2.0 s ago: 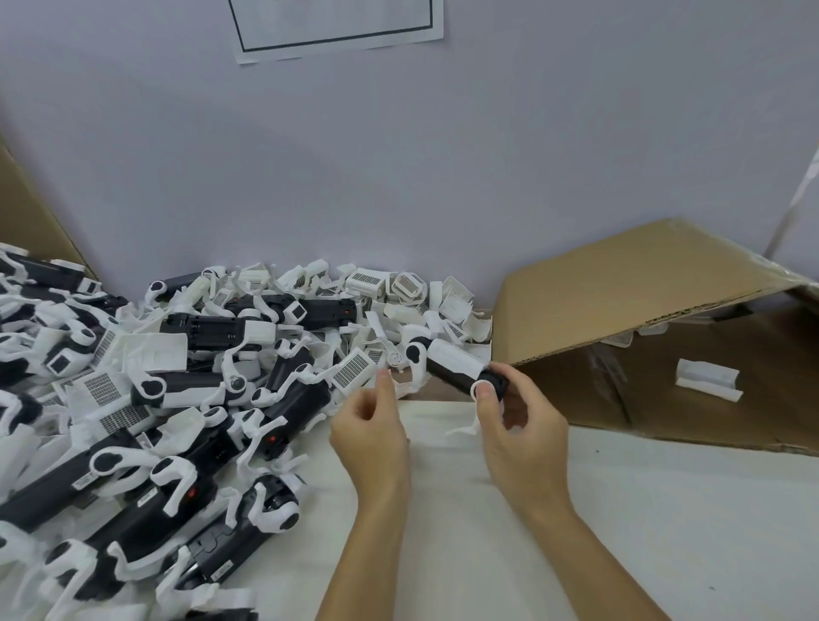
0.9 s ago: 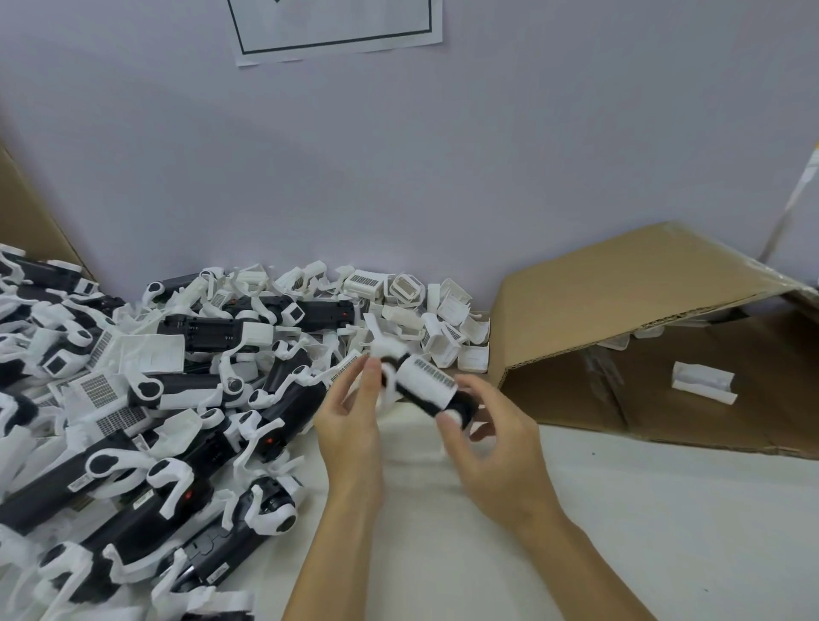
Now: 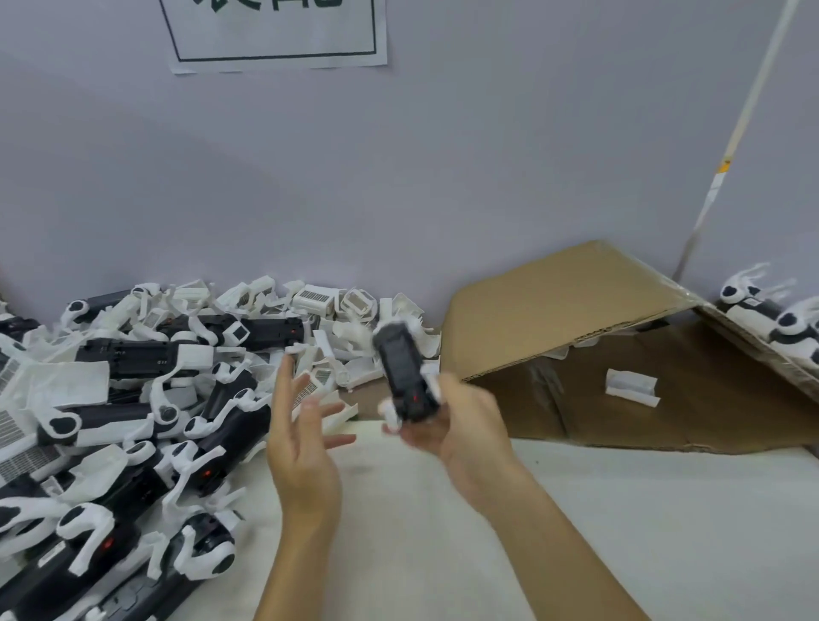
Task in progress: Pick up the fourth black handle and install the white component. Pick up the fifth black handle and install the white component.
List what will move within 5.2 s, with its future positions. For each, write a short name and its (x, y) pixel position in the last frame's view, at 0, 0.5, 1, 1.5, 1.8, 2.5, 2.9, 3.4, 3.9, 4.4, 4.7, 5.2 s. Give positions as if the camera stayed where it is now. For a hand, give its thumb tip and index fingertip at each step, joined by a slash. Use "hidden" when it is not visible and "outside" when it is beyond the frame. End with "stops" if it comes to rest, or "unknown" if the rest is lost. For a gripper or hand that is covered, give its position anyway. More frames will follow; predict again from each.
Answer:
black handle with white arms and cover: (404, 371) (717, 251) hidden hidden hidden hidden hidden hidden hidden hidden hidden hidden
black handle with white arms: (228, 391) (228, 391) (228, 391) (232, 385) (249, 373) (295, 339) (383, 398) (374, 410) (387, 403) (389, 398) (422, 409) (422, 413)
left hand: (308, 392)/(286, 353) (328, 406)/(339, 379) (350, 424)/(365, 410) (249, 444)/(220, 412) (247, 427)/(240, 393) (308, 318)/(291, 330) (371, 391)/(379, 396) (389, 390)/(390, 398) (394, 393)/(399, 390) (392, 405)/(397, 391) (410, 439)/(427, 410) (407, 436)/(429, 422)
right hand: (418, 373)/(401, 385) (411, 426)/(394, 409) (416, 439)/(395, 426) (417, 442)/(392, 431) (418, 443)/(392, 430) (417, 439)/(395, 427) (419, 404)/(385, 405) (369, 458)/(382, 390) (371, 454)/(387, 410) (383, 446)/(393, 390) (390, 427)/(433, 369) (399, 416)/(431, 378)

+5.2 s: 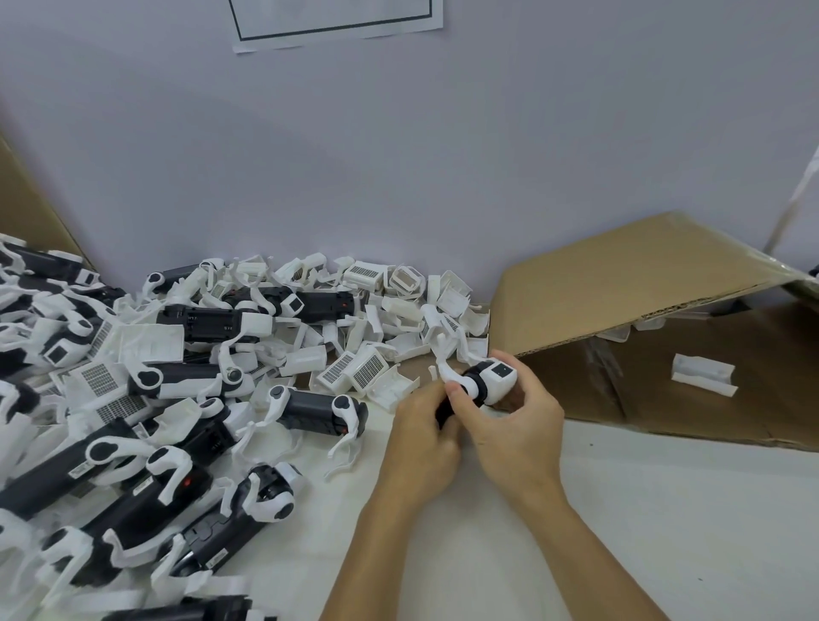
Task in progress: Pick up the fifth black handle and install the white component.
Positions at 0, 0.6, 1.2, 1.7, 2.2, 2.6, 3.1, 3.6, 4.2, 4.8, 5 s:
black handle with white arms: (471, 388) (401, 369) (417, 368) (432, 372) (432, 370) (430, 371) (454, 352) (404, 379) (370, 380) (371, 383) (377, 379)
white cover with grille: (367, 369) (367, 369) (367, 369) (367, 369) (367, 369) (367, 369) (367, 369) hidden hidden hidden (398, 294)
left hand: (455, 409)/(478, 396) (375, 364)/(402, 361) (399, 364)/(426, 357) (414, 368)/(430, 371) (414, 366)/(433, 367) (415, 365)/(438, 363) (405, 357)/(438, 361) (394, 360)/(412, 373) (351, 359)/(369, 355) (354, 362)/(361, 353) (356, 357)/(381, 357)
right hand: (449, 388)/(481, 353) (476, 383)/(476, 355) (448, 411)/(429, 391) (444, 411)/(435, 403) (441, 406)/(438, 405) (447, 419)/(437, 406) (453, 397)/(468, 377) (449, 417)/(435, 383) (405, 359)/(404, 354) (367, 359)/(364, 349) (402, 329)/(413, 291)

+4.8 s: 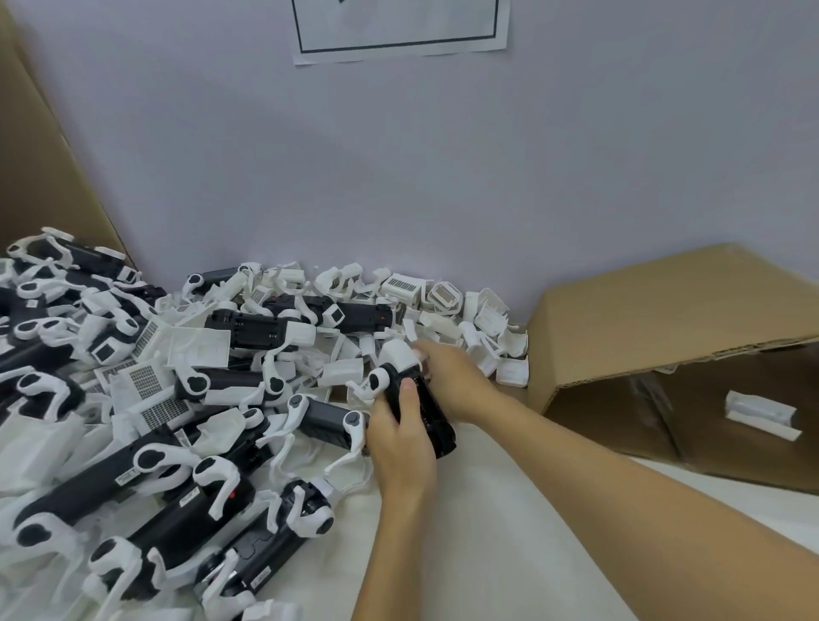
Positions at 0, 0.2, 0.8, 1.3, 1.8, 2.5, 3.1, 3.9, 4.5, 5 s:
black handle with white arms: (416, 402) (422, 399) (465, 410) (475, 402) (491, 416) (499, 409) (502, 413) (499, 401) (496, 408) (502, 381)
white cover with grille: hidden (473, 321) (505, 411) (504, 404) (504, 425) (512, 419) (514, 420) (509, 399) (505, 413) (509, 375)
left hand: (401, 379)/(406, 370) (404, 375)/(426, 376) (444, 385)/(486, 389) (464, 385)/(488, 380) (492, 398)/(513, 389) (497, 386)/(513, 388) (490, 381)/(516, 403) (491, 396)/(510, 396) (490, 384)/(507, 404) (448, 375)/(482, 377)
right hand: (408, 376)/(406, 366) (451, 348)/(467, 311) (500, 432)/(495, 374) (488, 410)/(503, 375) (507, 407)/(493, 392) (509, 392)/(491, 392) (514, 387)/(482, 408) (503, 399)/(481, 397) (509, 396)/(480, 415) (485, 407)/(512, 373)

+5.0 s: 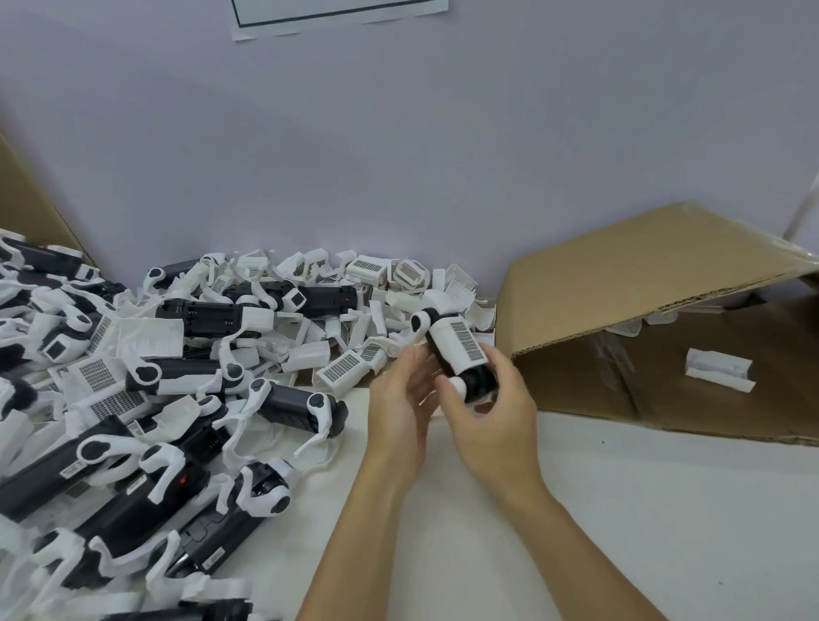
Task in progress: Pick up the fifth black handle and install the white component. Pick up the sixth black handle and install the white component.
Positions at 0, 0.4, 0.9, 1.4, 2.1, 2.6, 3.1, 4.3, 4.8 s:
black handle with white arms: (458, 352) (452, 369) (449, 351) (425, 378) (427, 355) (474, 291) hidden hidden hidden
black handle with white arms: (297, 407) (297, 407) (297, 407) (297, 407) (297, 407) (297, 407) (297, 407) (330, 401) (453, 326)
white cover with grille: (457, 343) (455, 358) (446, 341) (440, 344) (430, 347) hidden hidden hidden hidden
left hand: (404, 350)/(440, 349) (411, 343)/(408, 333) (406, 335)/(389, 338) (404, 347)/(405, 357) (394, 338)/(383, 338) (327, 350)/(357, 338) (378, 363)/(392, 353) (341, 370)/(341, 382) (459, 369)/(427, 333)
right hand: (441, 378)/(469, 343) (477, 370)/(461, 371) (458, 373)/(469, 346) (451, 417)/(413, 369) (453, 370)/(442, 376) (493, 290)/(469, 294) (481, 378)/(460, 376) (461, 397)/(438, 389) (469, 372)/(448, 355)

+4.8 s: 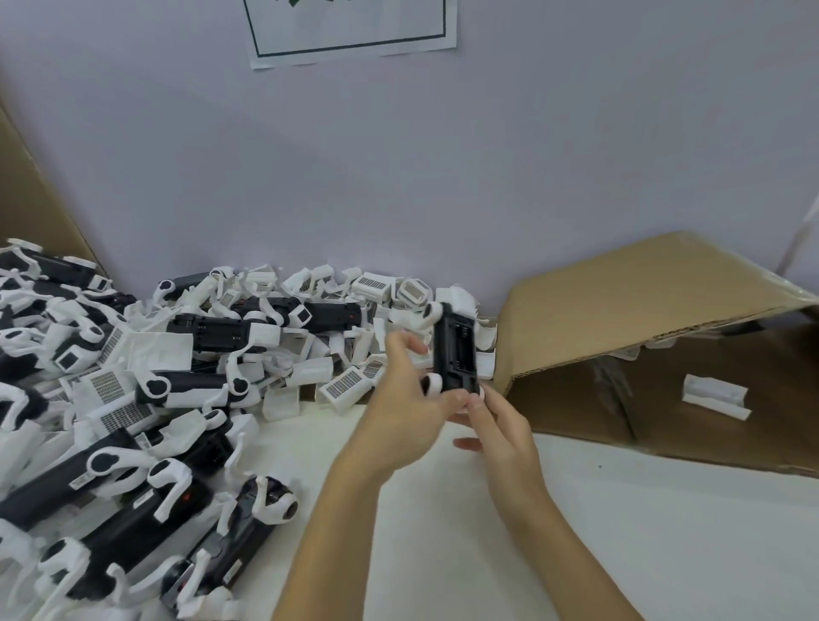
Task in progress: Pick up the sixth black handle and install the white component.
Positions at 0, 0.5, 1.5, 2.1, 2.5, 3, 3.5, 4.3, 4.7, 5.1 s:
black handle with white arms: (454, 348) (414, 370) (447, 377) (471, 403) (468, 388) (370, 375) (409, 382) (440, 384) stops
left hand: (460, 390)/(429, 354) (415, 352)/(427, 357) (452, 381)/(456, 362) (448, 423)/(475, 404) (450, 404)/(460, 380) (393, 345)/(394, 359) (397, 369)/(427, 366) (427, 377)/(436, 376) stops
right hand: (469, 394)/(450, 376) (440, 419)/(447, 365) (427, 422)/(450, 362) (446, 393)/(476, 373) (447, 395)/(480, 356) (457, 415)/(438, 401) (429, 426)/(422, 387) (446, 428)/(440, 392) (445, 415)/(443, 389) (445, 424)/(441, 391)

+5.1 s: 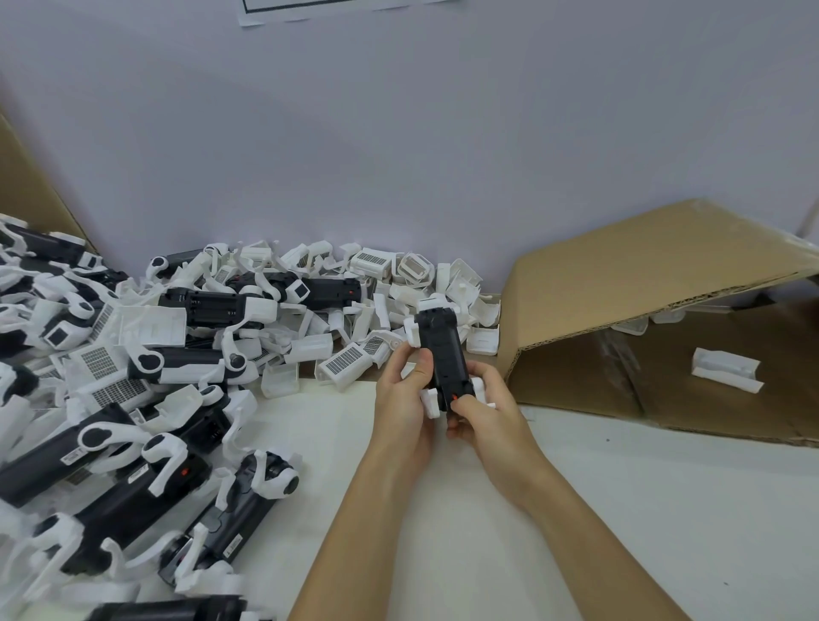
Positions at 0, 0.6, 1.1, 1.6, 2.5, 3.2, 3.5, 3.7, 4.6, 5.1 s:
black handle with white arms: (444, 359) (447, 347) (413, 353) (367, 358) (354, 390) (358, 390) (369, 393) (378, 390) (385, 365) (415, 376)
white cover with grille: (413, 378) (413, 378) (413, 378) (413, 378) (413, 378) (409, 364) (433, 397) (439, 393) (450, 373) (424, 379)
left hand: (429, 350)/(434, 348) (405, 343)/(437, 346) (396, 333)/(427, 344) (351, 342)/(388, 332) (327, 376)/(364, 382) (335, 370)/(370, 376) (348, 371)/(385, 377) (363, 363)/(404, 373) (376, 349)/(390, 338) (408, 355)/(424, 348)
right hand: (448, 399)/(444, 366) (456, 385)/(463, 343) (453, 402)/(448, 351) (478, 390)/(471, 355) (458, 401)/(432, 371) (431, 362)/(432, 375) (454, 388)/(457, 388) (446, 393)/(443, 366) (444, 384)/(459, 338) (405, 389)/(430, 342)

